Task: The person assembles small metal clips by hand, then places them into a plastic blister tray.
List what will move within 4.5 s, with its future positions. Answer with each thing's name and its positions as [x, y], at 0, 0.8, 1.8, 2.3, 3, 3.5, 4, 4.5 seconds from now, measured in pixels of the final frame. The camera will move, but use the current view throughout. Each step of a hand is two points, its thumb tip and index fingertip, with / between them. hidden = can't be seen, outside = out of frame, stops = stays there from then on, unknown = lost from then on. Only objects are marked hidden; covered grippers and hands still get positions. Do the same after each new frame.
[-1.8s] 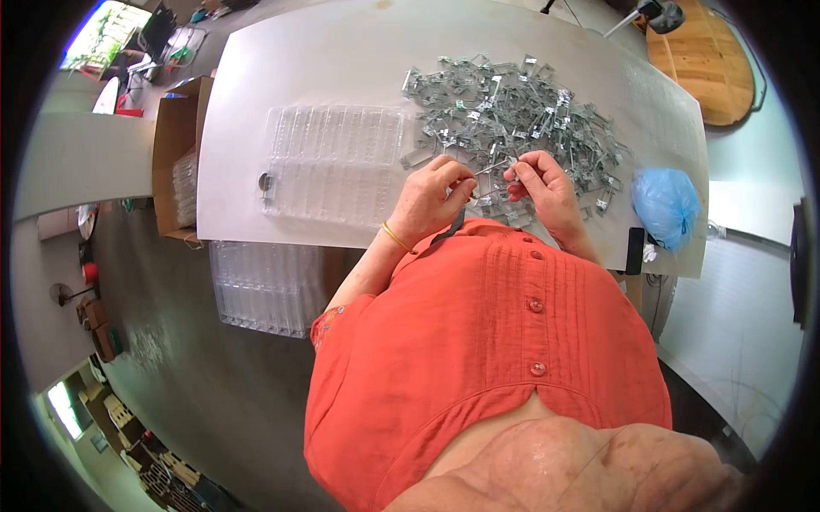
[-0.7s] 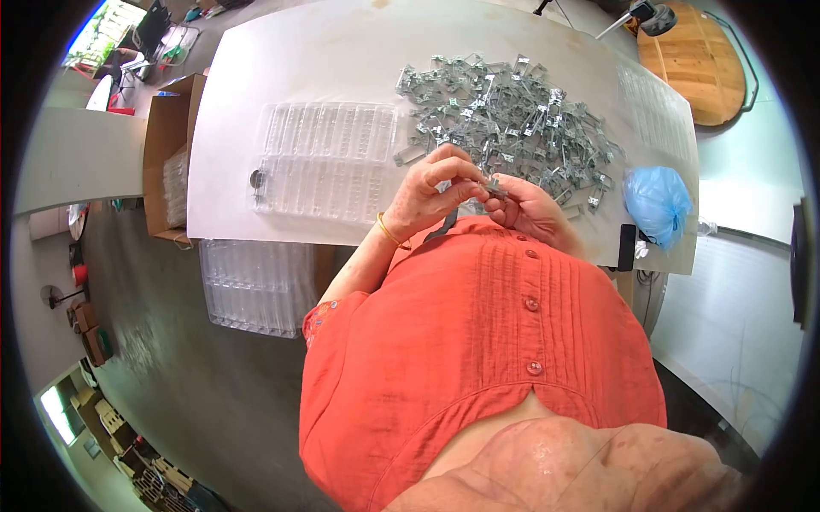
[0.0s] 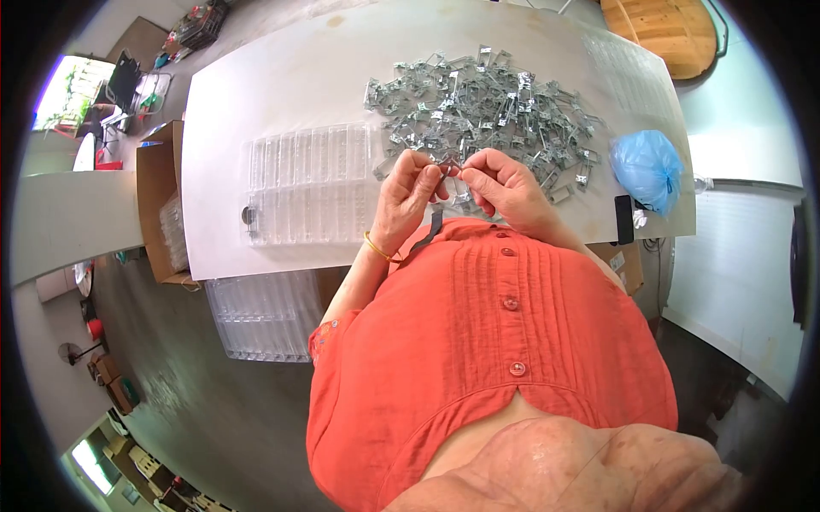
left hand: [436, 169]/[437, 174] [458, 202]/[450, 198] [442, 177]/[441, 184] [458, 194]/[450, 193] [430, 179]/[431, 189] [433, 180]/[430, 187] [437, 188]/[432, 187] [442, 195]/[436, 181]
right hand: [468, 173]/[466, 178] [464, 173]/[459, 174] [472, 172]/[469, 179] [477, 171]/[464, 181] [490, 155]/[485, 158] [458, 180]/[452, 183] [476, 168]/[472, 172] [460, 176]/[458, 171]

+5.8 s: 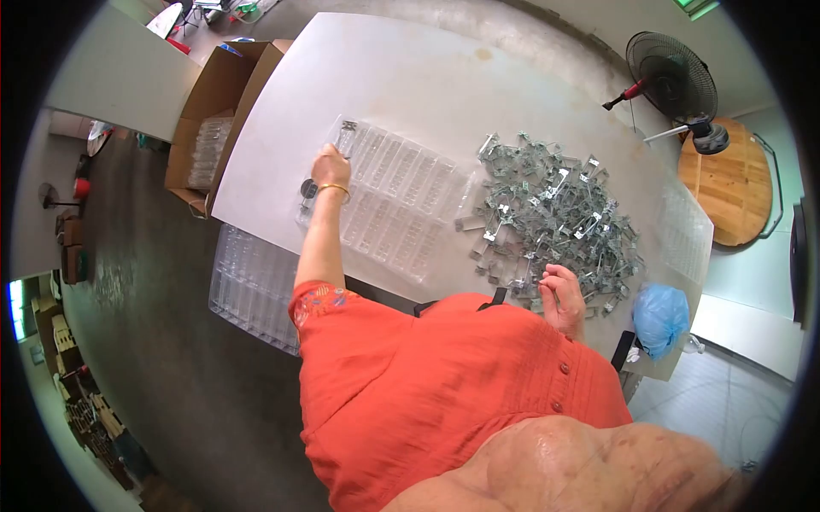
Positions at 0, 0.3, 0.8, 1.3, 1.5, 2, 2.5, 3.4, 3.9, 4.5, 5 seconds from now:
thin metal pin tool: hidden hidden hidden hidden hidden hidden hidden [618, 325] [605, 327] [617, 314] [603, 299]
left hand: [340, 153]/[335, 153] [319, 150]/[317, 147] [326, 142]/[326, 140] [330, 146]/[325, 144] [380, 129]/[371, 133] [671, 476]/[671, 453] [656, 499]/[643, 491] [501, 277]/[500, 277] [509, 287]/[519, 277] [605, 300]/[594, 289] [586, 320]/[578, 306]
right hand: [542, 286]/[545, 282] [541, 280]/[543, 276] [532, 277]/[533, 271] [530, 272]/[530, 267] [530, 272]/[532, 268] [547, 293]/[546, 290] [573, 312]/[573, 308] [618, 333]/[615, 331] [605, 336]/[604, 334] [617, 324]/[615, 320] [602, 309]/[606, 305]

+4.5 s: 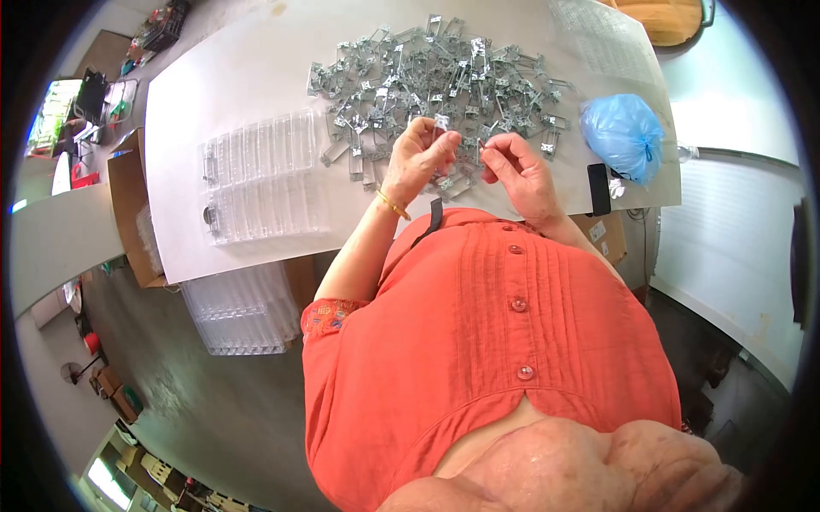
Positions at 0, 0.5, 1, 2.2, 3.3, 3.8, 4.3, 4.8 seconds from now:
small metal clip: [442, 129] [412, 150] [386, 167] [494, 170] [453, 206] [443, 209] stops
thin metal pin tool: [480, 143] [415, 138] [398, 144] hidden hidden hidden hidden hidden
left hand: [456, 137]/[445, 133] [427, 174]/[411, 165] [367, 164]/[383, 175] [403, 310]/[405, 296] [396, 296]/[397, 297] [379, 253]/[379, 248] [384, 290]/[387, 283] [404, 283]/[400, 279]
right hand: [489, 155]/[486, 153] [424, 149]/[425, 142] [406, 156]/[411, 149] [513, 133]/[513, 123] [471, 168]/[467, 158] [461, 170]/[460, 160] stops

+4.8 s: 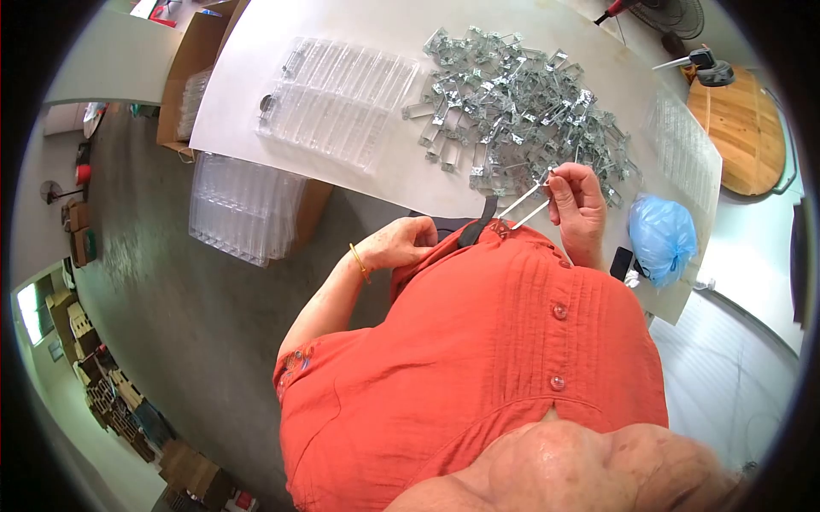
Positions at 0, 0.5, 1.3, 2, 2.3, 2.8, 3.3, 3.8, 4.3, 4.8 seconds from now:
small metal clip: [523, 206] [523, 204] [527, 197] [524, 191] [515, 164] [525, 150] [524, 161] [518, 177] [496, 190] [510, 199]
left hand: [436, 252]/[431, 248] [417, 226]/[426, 234] [396, 252]/[397, 251] [520, 162]/[533, 193] [510, 138]/[531, 171] [519, 138]/[529, 159] [521, 151]/[525, 162] [510, 182]/[509, 180] [487, 196]/[488, 199] [510, 214]/[496, 215]
right hand: [555, 182]/[555, 174] [556, 179]/[556, 172] [561, 175]/[559, 168] [548, 157]/[549, 153] [562, 154]/[563, 152] [552, 154]/[554, 151] [553, 166]/[555, 160] [540, 189]/[536, 169] [511, 195]/[503, 171] [519, 197]/[508, 185]

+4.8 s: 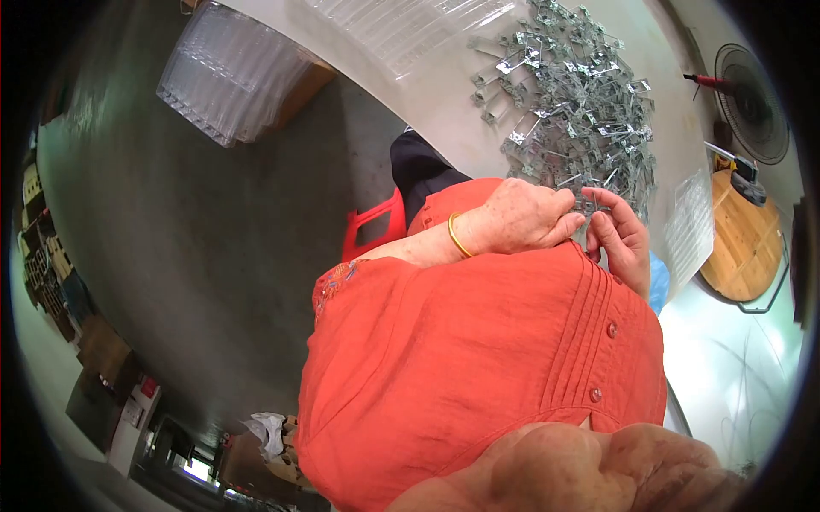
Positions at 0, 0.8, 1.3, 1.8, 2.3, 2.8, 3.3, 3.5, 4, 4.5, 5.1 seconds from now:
small metal clip: [583, 207] [547, 207] [510, 243] [496, 278] [469, 263] [475, 262] [501, 263] [507, 230] [552, 232] [568, 242] [573, 256]
thin metal pin tool: hidden [582, 179] [587, 213] [580, 243] [558, 232] [552, 228] [576, 228] [575, 230] [578, 240] [584, 249] [582, 240]
left hand: [577, 223]/[556, 212] [537, 220]/[518, 204] [502, 248]/[483, 234] [492, 284]/[473, 269] [461, 267]/[444, 252] [462, 265]/[445, 247] [494, 268]/[483, 253] [517, 220]/[515, 239] [561, 214]/[555, 241] [565, 256]/[562, 247] [567, 265]/[555, 258]
right hand: [598, 214]/[587, 191] [580, 189]/[580, 193] [583, 218]/[576, 217] [575, 249]/[569, 249] [551, 238]/[547, 238] [547, 241]/[545, 236] [574, 243]/[572, 237] [574, 245]/[572, 241] [581, 256]/[579, 255] [589, 265]/[588, 263] [591, 253]/[579, 239]

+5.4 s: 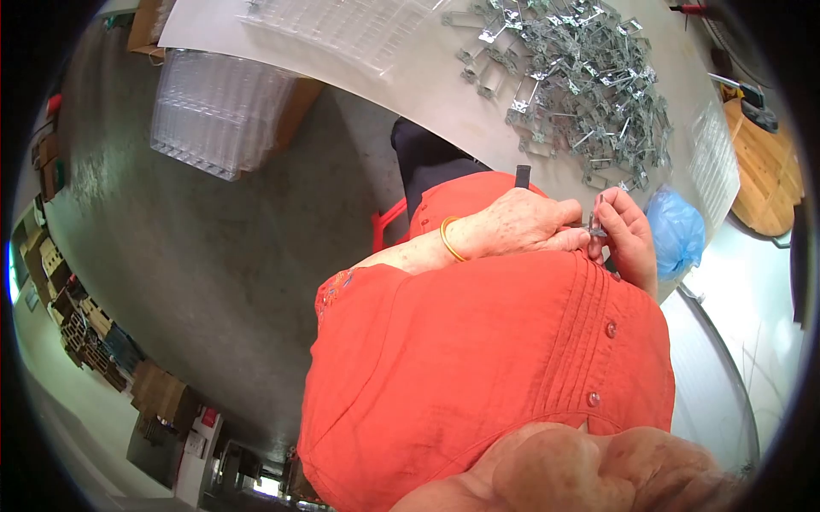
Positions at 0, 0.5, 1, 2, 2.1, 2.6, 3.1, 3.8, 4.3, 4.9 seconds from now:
small metal clip: [593, 230] [577, 200] [553, 164] [642, 213] [641, 205] [602, 166] [632, 155] [703, 185] [675, 181] [656, 162]
thin metal pin tool: [596, 205] [588, 149] [579, 165] hidden hidden hidden hidden hidden [706, 194] [706, 169]
left hand: [579, 239]/[563, 228] [533, 221]/[531, 207] [551, 146]/[556, 173] [633, 219]/[627, 195] [634, 208]/[624, 183] [593, 185]/[580, 155] [633, 152]/[603, 147] [709, 213]/[714, 161] [694, 129]/[692, 161] [681, 133]/[658, 166]
right hand: [602, 203]/[598, 208] [588, 158]/[584, 159] [591, 186]/[586, 185] [665, 200]/[645, 203] [661, 193]/[645, 194] [634, 145]/[623, 140] [650, 181]/[650, 176] [702, 198]/[693, 195] [710, 208]/[701, 205] [710, 190]/[706, 183]

